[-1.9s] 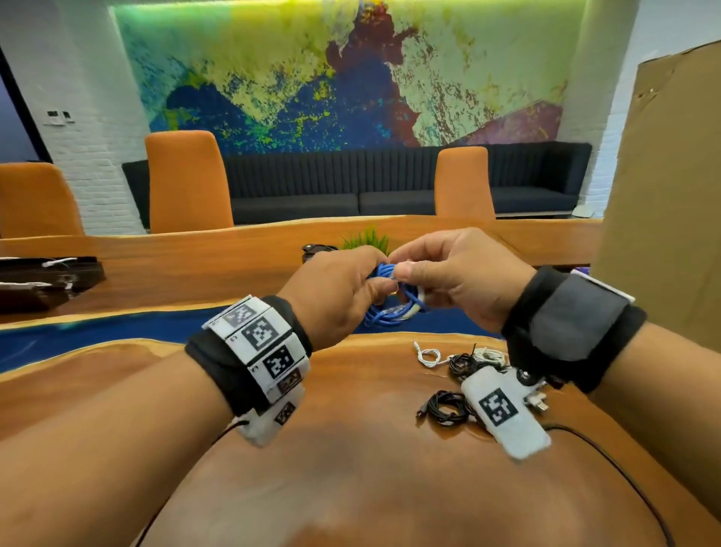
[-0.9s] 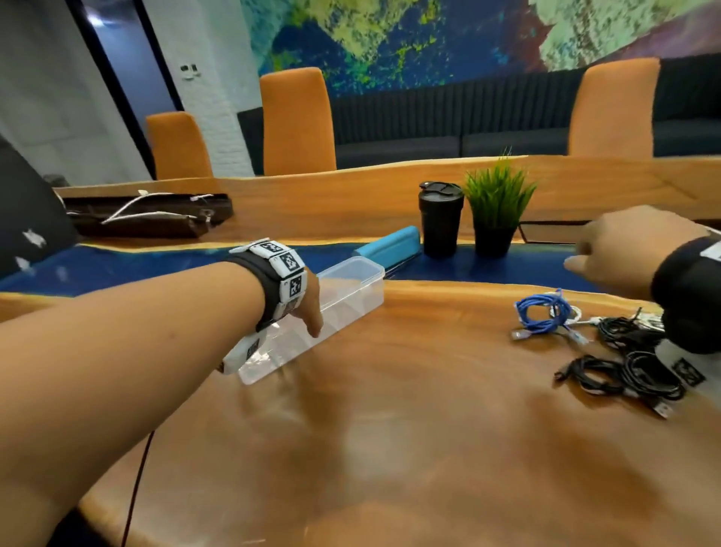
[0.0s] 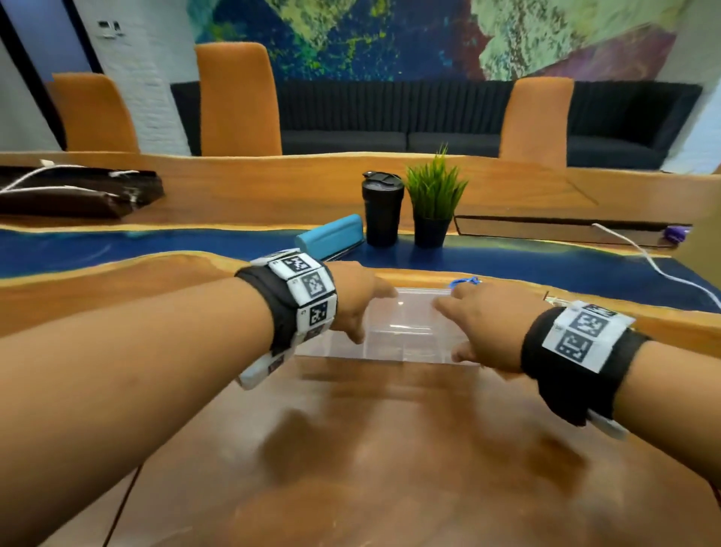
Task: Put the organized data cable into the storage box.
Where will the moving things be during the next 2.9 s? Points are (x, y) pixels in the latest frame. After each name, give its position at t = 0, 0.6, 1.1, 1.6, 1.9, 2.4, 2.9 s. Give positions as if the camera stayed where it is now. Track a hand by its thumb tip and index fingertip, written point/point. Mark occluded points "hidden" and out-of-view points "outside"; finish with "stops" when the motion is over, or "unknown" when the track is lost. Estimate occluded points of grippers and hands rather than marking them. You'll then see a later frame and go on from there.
clear plastic storage box: (385, 327) (398, 336) (380, 341) (350, 353) (360, 336) (363, 328) (351, 328)
coiled blue cable: (464, 283) (464, 283) (464, 283) (464, 283) (463, 286) (462, 289) (464, 267)
left hand: (360, 339)/(394, 290) (321, 335)/(328, 329) (319, 311)/(308, 311) (274, 299)/(273, 309) (273, 270)/(280, 278) (281, 273)/(293, 276) (270, 270)/(275, 270)
right hand: (451, 357)/(443, 313) (478, 346)/(470, 343) (445, 328)/(459, 319) (447, 328)/(434, 338) (439, 301)/(421, 293) (477, 291)/(491, 285) (475, 261)/(490, 258)

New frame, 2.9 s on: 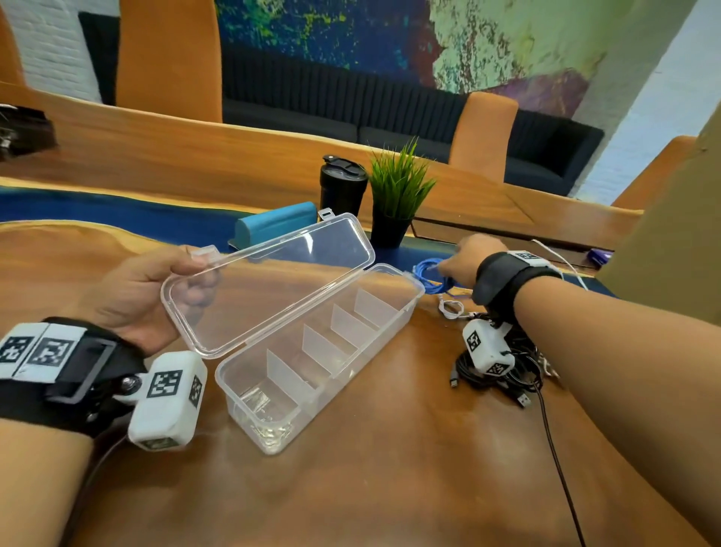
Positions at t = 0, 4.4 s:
coiled blue cable: (433, 275) (271, 367)
right hand: (439, 268)/(456, 267) (509, 269)/(529, 281)

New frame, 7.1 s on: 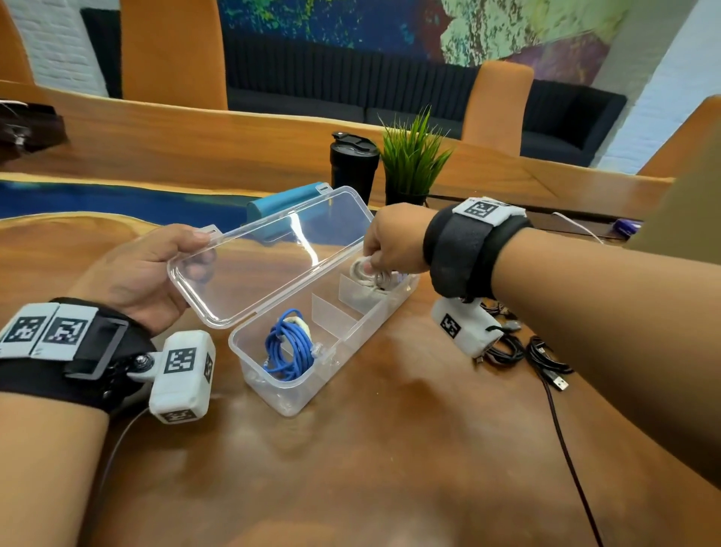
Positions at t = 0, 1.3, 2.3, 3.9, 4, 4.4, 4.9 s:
small white cable: (467, 282) (467, 282) (434, 199) hidden (411, 256) stops
right hand: (359, 262)/(373, 264) (493, 197)/(490, 197) (442, 208)/(447, 213) (405, 257)/(409, 255) (413, 237)/(413, 239) (588, 226)/(585, 225) (548, 299)/(548, 300)

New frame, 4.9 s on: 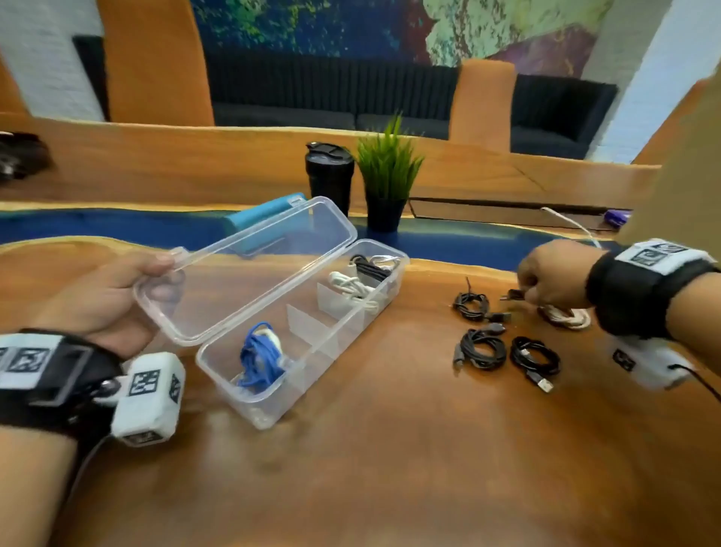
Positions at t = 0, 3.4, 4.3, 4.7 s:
small black cable: (522, 295) (237, 378) stops
thin coiled black cable: (471, 305) hidden (327, 311) (320, 318)
left hand: (172, 263)/(170, 267) (185, 257)/(185, 257) (183, 259)/(185, 264) (132, 262)/(137, 266)
right hand: (526, 298)/(526, 299) (466, 327)/(465, 304) (317, 297)/(320, 289) (530, 313)/(528, 311)

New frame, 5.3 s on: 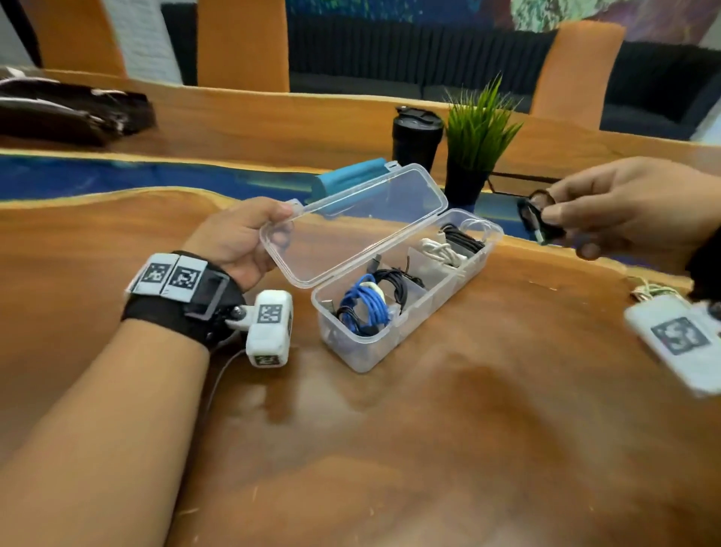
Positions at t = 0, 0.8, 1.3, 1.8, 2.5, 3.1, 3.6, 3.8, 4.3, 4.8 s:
clear plastic storage box: (406, 288) (391, 287) hidden hidden (397, 291) (397, 296) (404, 273) (418, 260) (471, 276) (540, 293)
coiled blue cable: (364, 306) (364, 306) (364, 306) (364, 306) (364, 306) (364, 306) (348, 315) (378, 303) (444, 275) (444, 275)
coiled black USB cable: (539, 219) (394, 287) (418, 286) stops
coiled off-white cable: (655, 293) (655, 293) (655, 293) (558, 274) (424, 247) (423, 268) (504, 281) (544, 287) stops
right hand: (538, 222)/(533, 222) (400, 262)/(393, 271) unknown

